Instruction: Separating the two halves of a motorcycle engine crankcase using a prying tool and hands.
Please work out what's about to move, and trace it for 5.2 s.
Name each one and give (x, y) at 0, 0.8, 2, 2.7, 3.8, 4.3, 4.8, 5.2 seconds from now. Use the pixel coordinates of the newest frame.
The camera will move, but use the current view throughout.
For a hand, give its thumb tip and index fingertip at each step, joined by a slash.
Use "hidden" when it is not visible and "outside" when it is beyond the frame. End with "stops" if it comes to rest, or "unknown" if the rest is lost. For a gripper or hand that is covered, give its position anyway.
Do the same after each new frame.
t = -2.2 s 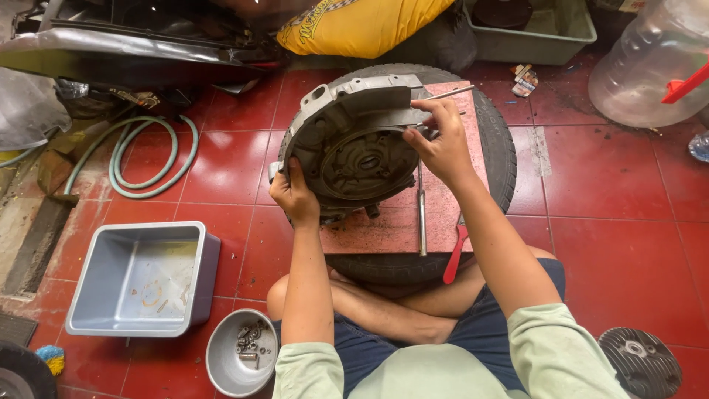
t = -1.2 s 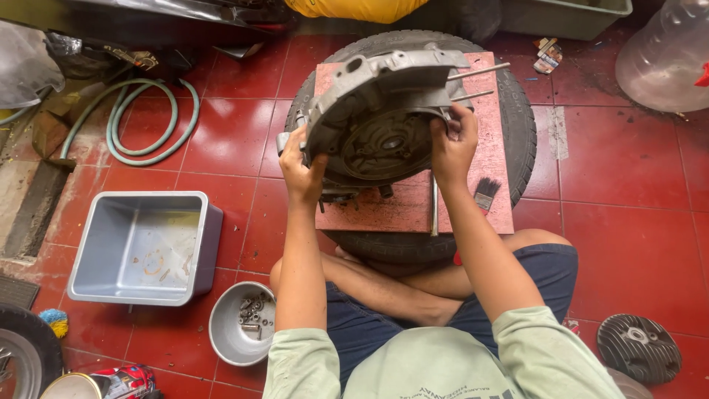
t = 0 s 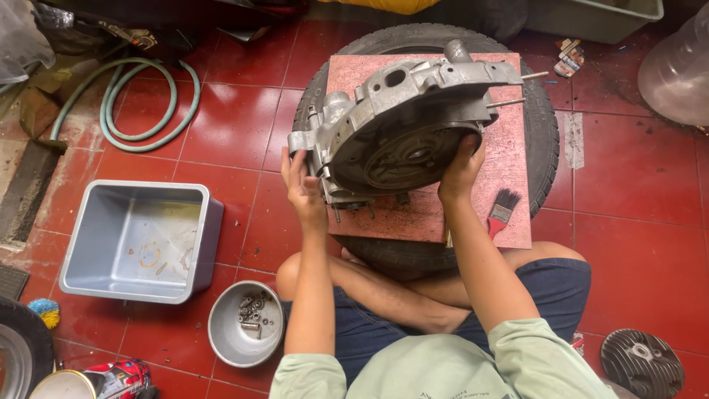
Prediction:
left hand: (311, 178)/(302, 148) (269, 175)/(282, 152) (293, 164)/(302, 157) (285, 159)/(300, 144) (289, 161)/(296, 154) (292, 162)/(300, 154) (296, 161)/(301, 153) (309, 156)/(305, 151)
right hand: (472, 136)/(459, 125) (473, 137)/(458, 129) (465, 164)/(454, 140) (468, 160)/(443, 137) (465, 153)/(448, 131) (469, 153)/(450, 130) (468, 157)/(457, 157) (476, 191)/(483, 176)

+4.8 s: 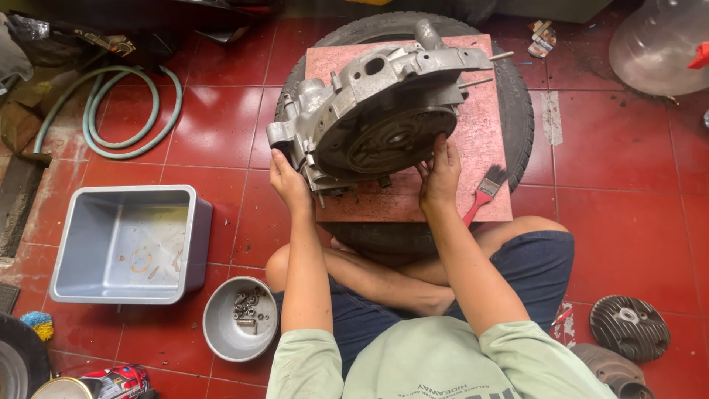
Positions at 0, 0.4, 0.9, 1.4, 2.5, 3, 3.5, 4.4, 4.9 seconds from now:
grey metal engine crankcase: (371, 113) (379, 118) (374, 118) (374, 118) (376, 122) (392, 130) (426, 128) (451, 130) (452, 132)
red-handled paintbrush: (484, 193) (484, 193) (484, 193) (495, 201) (424, 190) (409, 186) (472, 161) (501, 197) (518, 219)
left hand: (276, 152)/(282, 144) (289, 145)/(286, 142) (296, 191)/(293, 174) (426, 247)/(429, 237) (280, 118)/(278, 128) (295, 149)/(297, 157) (360, 185)/(349, 184) (397, 190)/(377, 178) (385, 154)/(371, 140)
right hand: (443, 135)/(433, 136) (453, 167)/(459, 152) (473, 208)/(471, 198) (471, 229)/(466, 217) (365, 207)/(422, 151) (363, 213)/(418, 154) (431, 203)/(468, 116) (466, 198)/(485, 170) (512, 198)/(490, 200)

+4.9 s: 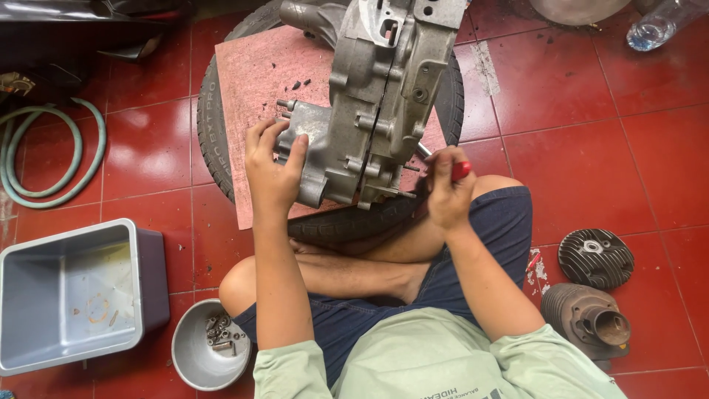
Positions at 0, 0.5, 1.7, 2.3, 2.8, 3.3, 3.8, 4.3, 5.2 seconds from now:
grey metal engine crankcase: (371, 100) (362, 100) (320, 107) (330, 106) (333, 105) (331, 103) (328, 105) (326, 105) (313, 106)
red-handled paintbrush: (449, 175) (422, 169) (426, 163) (420, 171) (417, 177) (421, 184) (445, 182) (431, 177) (417, 200)
left hand: (305, 138)/(288, 127) (307, 148)/(293, 121) (351, 232)/(283, 172) (319, 192)/(298, 153) (329, 204)/(300, 151) (349, 209)/(305, 170) (338, 154)/(302, 118) (335, 154)/(303, 122) (319, 167)/(293, 139)
right hand: (447, 155)/(428, 163) (415, 155)/(409, 132) (411, 146)/(406, 142) (387, 171)/(401, 153) (389, 169)/(396, 156) (396, 174)/(401, 156) (454, 163)/(422, 163) (426, 152)/(408, 156) (396, 210)/(400, 204)

